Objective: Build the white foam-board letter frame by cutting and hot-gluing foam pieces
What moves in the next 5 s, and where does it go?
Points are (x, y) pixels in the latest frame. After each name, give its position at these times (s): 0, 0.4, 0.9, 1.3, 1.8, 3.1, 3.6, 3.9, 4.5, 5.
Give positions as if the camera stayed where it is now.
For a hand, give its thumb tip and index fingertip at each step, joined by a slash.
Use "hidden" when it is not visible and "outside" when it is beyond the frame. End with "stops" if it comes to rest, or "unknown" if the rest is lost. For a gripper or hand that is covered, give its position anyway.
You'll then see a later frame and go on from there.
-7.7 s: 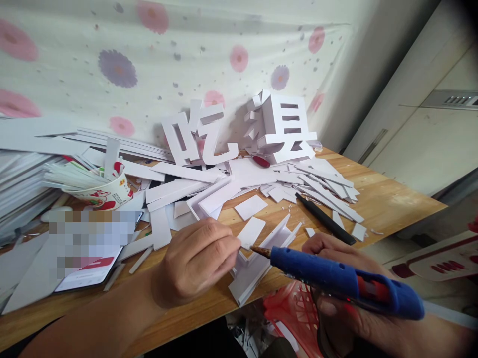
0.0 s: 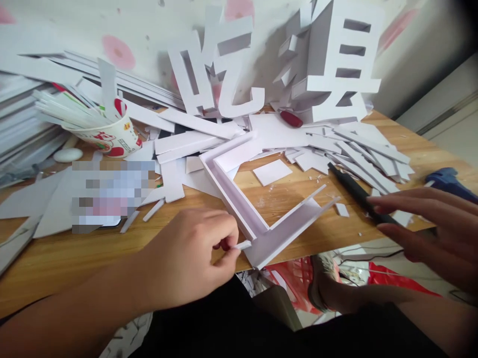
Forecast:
small white foam piece: (242, 245) (253, 253) (255, 248) (257, 248) (250, 249) (252, 247) (251, 248) (252, 247) (248, 245) (247, 247)
left hand: (227, 244)/(227, 254) (237, 248)/(238, 261) (241, 244)/(241, 257) (239, 242)/(241, 258) (229, 252)/(223, 265) (235, 245)/(240, 258) (229, 247)/(254, 230) (230, 249)/(254, 232) (218, 241)/(232, 237) (221, 248)/(236, 246)
right hand: (378, 228)/(367, 208) (312, 243)/(297, 232) (294, 243)/(282, 234) (278, 260)/(258, 252) (271, 253)/(254, 247) (270, 240)/(256, 246) (266, 239)/(256, 244) (269, 246)/(254, 240) (276, 259)/(257, 244) (247, 236)/(258, 253)

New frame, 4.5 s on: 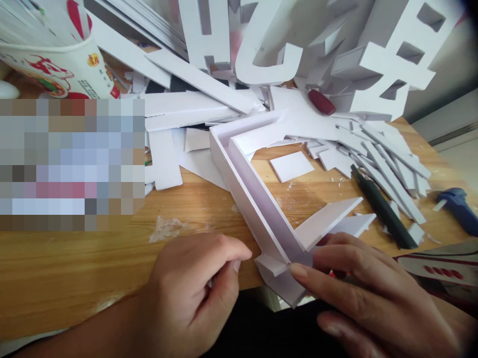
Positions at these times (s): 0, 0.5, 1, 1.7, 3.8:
black utility knife: (383, 208) (383, 208) (383, 208) (383, 208) (419, 205)
left hand: (233, 259)/(256, 259) (232, 263)/(254, 264) (237, 261)/(257, 263) (262, 274)/(290, 265) (226, 135)/(230, 120)
right hand: (328, 307)/(292, 273) (278, 260)/(288, 282) (294, 279)/(287, 292) (315, 315)/(294, 282) (450, 233)/(421, 230)

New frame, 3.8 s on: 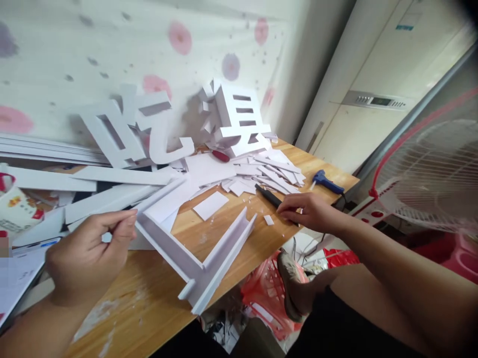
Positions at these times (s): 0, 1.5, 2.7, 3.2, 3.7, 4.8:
rectangular white foam strip: (211, 206) (191, 347) (185, 338) (206, 331) (210, 337) (192, 330)
black utility knife: (273, 201) (240, 239) (240, 239) (240, 239) (272, 202) hidden
left hand: (130, 219)/(131, 210) (164, 293)/(164, 293) (179, 298)/(190, 283) (182, 299)/(187, 301) (183, 306)/(191, 297) (184, 307)/(192, 299)
right hand: (283, 211)/(280, 215) (226, 339)/(190, 310) (224, 342)/(182, 314) (256, 251)/(240, 215) (275, 211)/(270, 196) unknown

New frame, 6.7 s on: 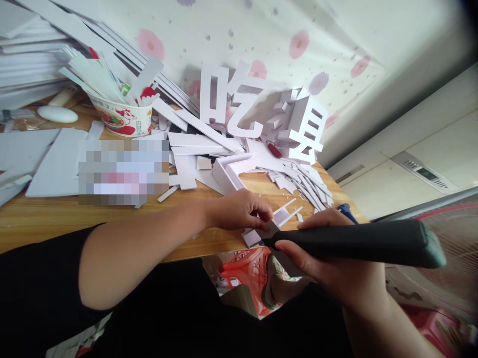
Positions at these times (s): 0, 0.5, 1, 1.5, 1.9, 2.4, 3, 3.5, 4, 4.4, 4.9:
rectangular white foam strip: (284, 259) (284, 258) (284, 260) (274, 232) (270, 230) (285, 244) (333, 198) (329, 197) (329, 200) (310, 174) (342, 237)
black utility knife: (353, 242) (350, 240) (349, 245) (342, 252) (341, 241) hidden (432, 194) (460, 182) outside outside outside
left hand: (267, 231)/(271, 231) (266, 230)/(270, 231) (267, 229)/(271, 230) (267, 229)/(269, 233) (266, 225)/(271, 236) (267, 228)/(265, 230) (322, 185)/(308, 188) (315, 187)/(305, 192) (324, 192)/(309, 198) (304, 169)/(293, 181) (325, 235)/(320, 247)
right hand: (282, 238)/(303, 232) (282, 235)/(302, 232) (282, 237)/(301, 233) (274, 245)/(294, 237) (275, 244)/(293, 231) (395, 166)/(428, 165) (345, 191)/(350, 179) (359, 179)/(356, 172) (353, 179)/(357, 172) (367, 208)/(395, 170) (381, 222)/(405, 193)

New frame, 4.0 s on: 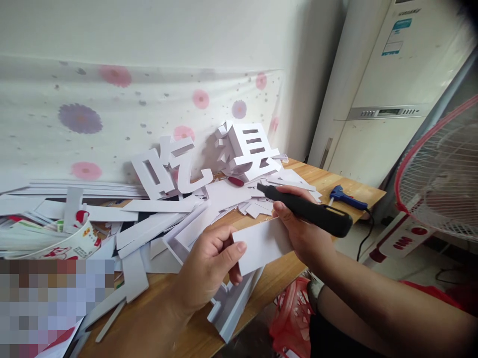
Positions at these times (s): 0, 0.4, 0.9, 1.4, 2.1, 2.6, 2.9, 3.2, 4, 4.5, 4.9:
blue hot glue gun: (347, 198) (347, 198) (347, 198) (347, 198) (347, 198) (347, 198) (347, 198) (347, 198) (347, 198) (348, 191) (349, 183)
rectangular white foam strip: (261, 245) (238, 218) (318, 269) (298, 252) (300, 253) (300, 253) (300, 253) (289, 263) (243, 255) (211, 250) (211, 278)
black utility knife: (306, 210) (292, 208) (367, 214) (341, 279) (328, 280) (326, 277) (323, 278) (322, 286) (291, 213) (291, 220) (291, 220)
left hand: (248, 242)/(242, 253) (225, 220)/(224, 236) (295, 280)/(297, 304) (289, 266)/(287, 275) (289, 267)/(288, 281) (291, 265)/(288, 280) stops
right hand: (277, 201)/(280, 190) (300, 235)/(296, 180) (342, 228)/(345, 180) (357, 308)/(321, 259) (354, 315)/(316, 264) (367, 324)/(314, 268) (363, 324)/(311, 271) (351, 326)/(308, 277) (297, 216)/(292, 204) unknown

